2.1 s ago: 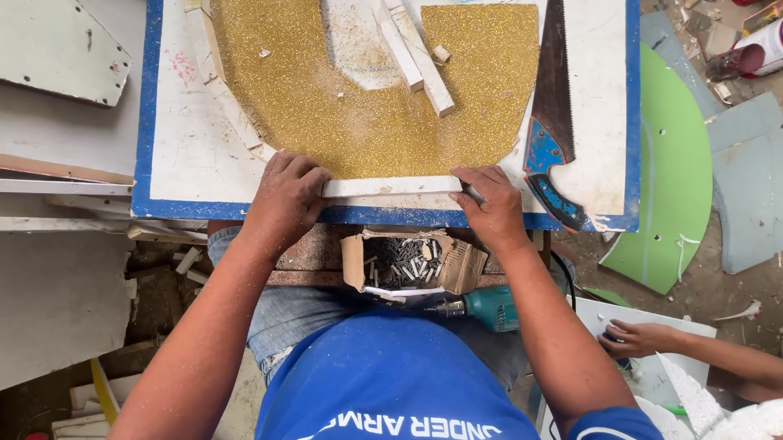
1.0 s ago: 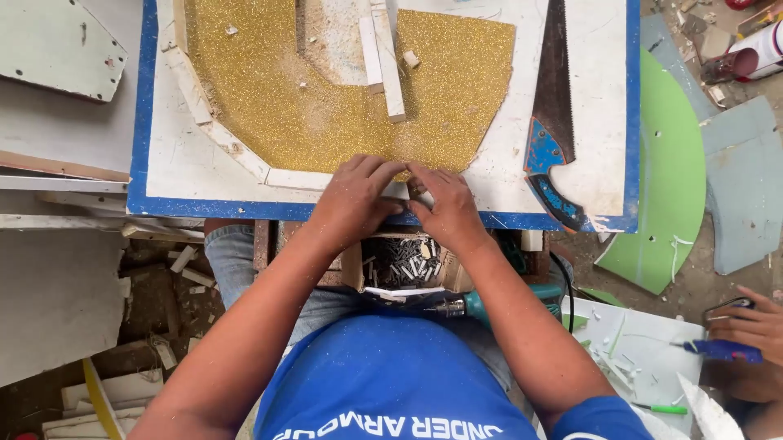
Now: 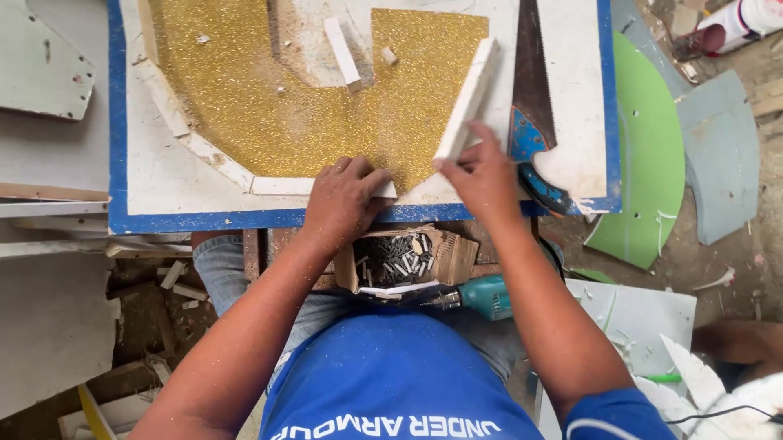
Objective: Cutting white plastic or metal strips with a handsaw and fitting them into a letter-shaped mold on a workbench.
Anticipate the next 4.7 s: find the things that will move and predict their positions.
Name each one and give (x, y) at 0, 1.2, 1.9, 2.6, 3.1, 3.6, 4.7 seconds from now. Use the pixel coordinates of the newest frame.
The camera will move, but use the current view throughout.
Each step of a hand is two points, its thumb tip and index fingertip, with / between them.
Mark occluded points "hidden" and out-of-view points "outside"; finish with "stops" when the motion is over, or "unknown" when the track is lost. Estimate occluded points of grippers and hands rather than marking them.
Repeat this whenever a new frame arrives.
long white strip: (467, 103) (463, 143) (467, 145) (456, 147) (451, 160) (452, 167) (461, 169)
left hand: (387, 203)/(388, 182) (387, 204)/(390, 180) (387, 205)/(390, 182) (389, 204)/(388, 183) (388, 205)/(388, 180) (383, 204)/(382, 171) (419, 182)/(401, 154)
right hand: (437, 165)/(470, 126) (417, 156)/(427, 142) (415, 154)/(427, 141) (417, 155)/(426, 141) (424, 164)/(437, 133) (427, 158)/(433, 144) (425, 155)/(436, 138)

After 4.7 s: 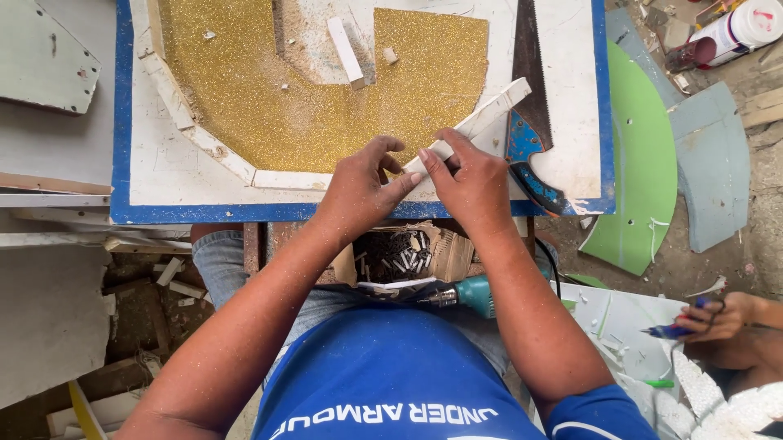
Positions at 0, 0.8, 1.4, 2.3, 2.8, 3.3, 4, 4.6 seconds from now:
long white strip: (466, 128) (450, 137) stops
left hand: (419, 176)/(401, 149) (382, 200)/(388, 171) (386, 200)/(388, 180) (387, 199)/(389, 179) (389, 199)/(390, 179) stops
right hand: (425, 150)/(437, 134) (408, 162)/(420, 145) (407, 162)/(418, 145) (404, 163)/(417, 145) (406, 164)/(417, 146) (407, 160)/(420, 145) (406, 160)/(418, 146) (404, 172)/(418, 143)

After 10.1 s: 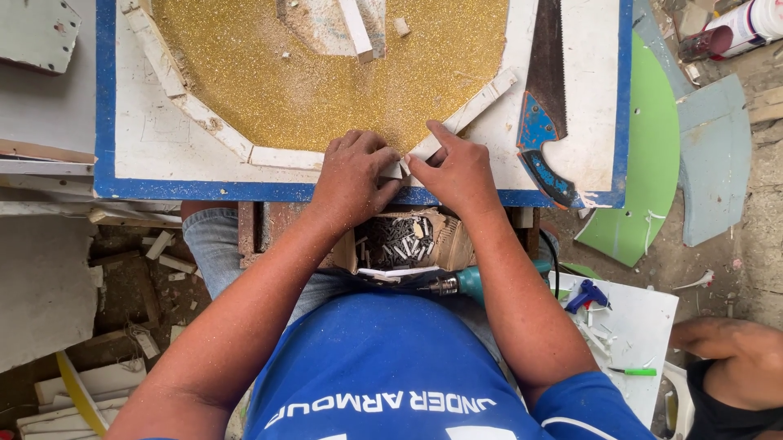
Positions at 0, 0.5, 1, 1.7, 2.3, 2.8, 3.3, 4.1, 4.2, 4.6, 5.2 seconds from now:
long white strip: (460, 119) (460, 120) (472, 118) (345, 102) (397, 96) (385, 92) stops
handsaw with blue handle: (543, 93) (543, 93) (543, 93) (554, 74) (579, 73) (473, 102) (470, 110) (473, 125) (470, 112) (472, 109) (472, 98)
left hand: (395, 183)/(395, 165) (394, 183)/(394, 164) (384, 170)/(395, 139) (378, 135)/(377, 99) (422, 91)/(418, 74) (427, 71)/(443, 45) (421, 73)/(433, 45) (408, 79)/(435, 45) (408, 78)/(436, 44) (414, 80)/(435, 43) (413, 81)/(440, 46)
right hand: (410, 157)/(432, 124) (414, 168)/(434, 124) (438, 166)/(448, 123) (517, 149)/(536, 116) (568, 153)/(585, 122) (478, 204)/(490, 170) (475, 217)/(485, 180) (481, 227)/(491, 187) (479, 215)/(487, 178) (483, 185)/(491, 143) (492, 205)/(498, 164)

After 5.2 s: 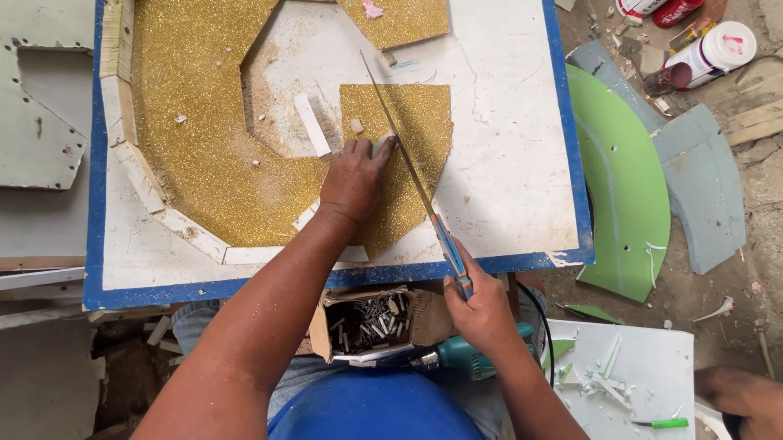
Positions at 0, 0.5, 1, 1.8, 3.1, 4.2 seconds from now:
handsaw with blue handle: (418, 186) (420, 187) (402, 163) (414, 192) (431, 231) (417, 203)
left hand: (373, 167)/(392, 137) (365, 158)/(384, 132) (367, 161)/(387, 142) (371, 161)/(387, 143) (372, 161)/(386, 145) (387, 172)/(383, 158)
right hand: (453, 281)/(455, 240) (458, 281)/(457, 242) (445, 284)/(446, 241) (448, 300)/(449, 258) (457, 298)/(456, 256) (433, 297)/(444, 256)

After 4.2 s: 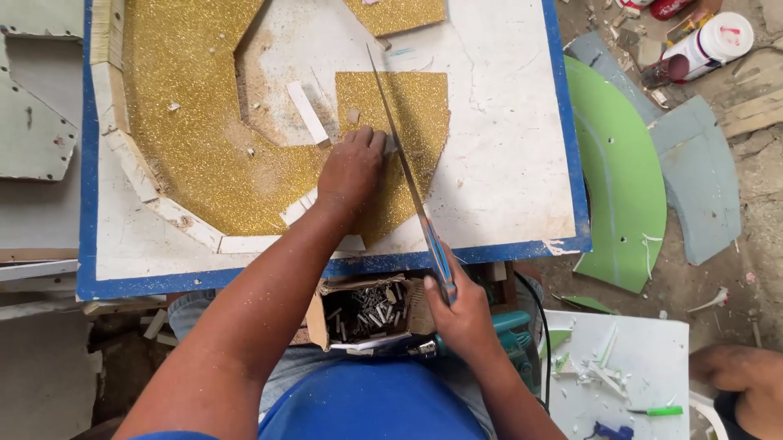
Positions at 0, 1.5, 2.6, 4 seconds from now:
long white strip: (336, 178) (335, 180) (337, 181) (302, 202)
short white strip: (308, 114) (308, 114) (308, 114) (361, 200)
handsaw with blue handle: (414, 189) (426, 212) (429, 234) (465, 208)
left hand: (384, 160)/(379, 146) (389, 163)/(383, 146) (388, 160)/(384, 140) (369, 181)/(343, 159)
right hand: (430, 283)/(441, 244) (449, 308)/(448, 307) (447, 330)/(454, 290) (478, 300)/(487, 269)

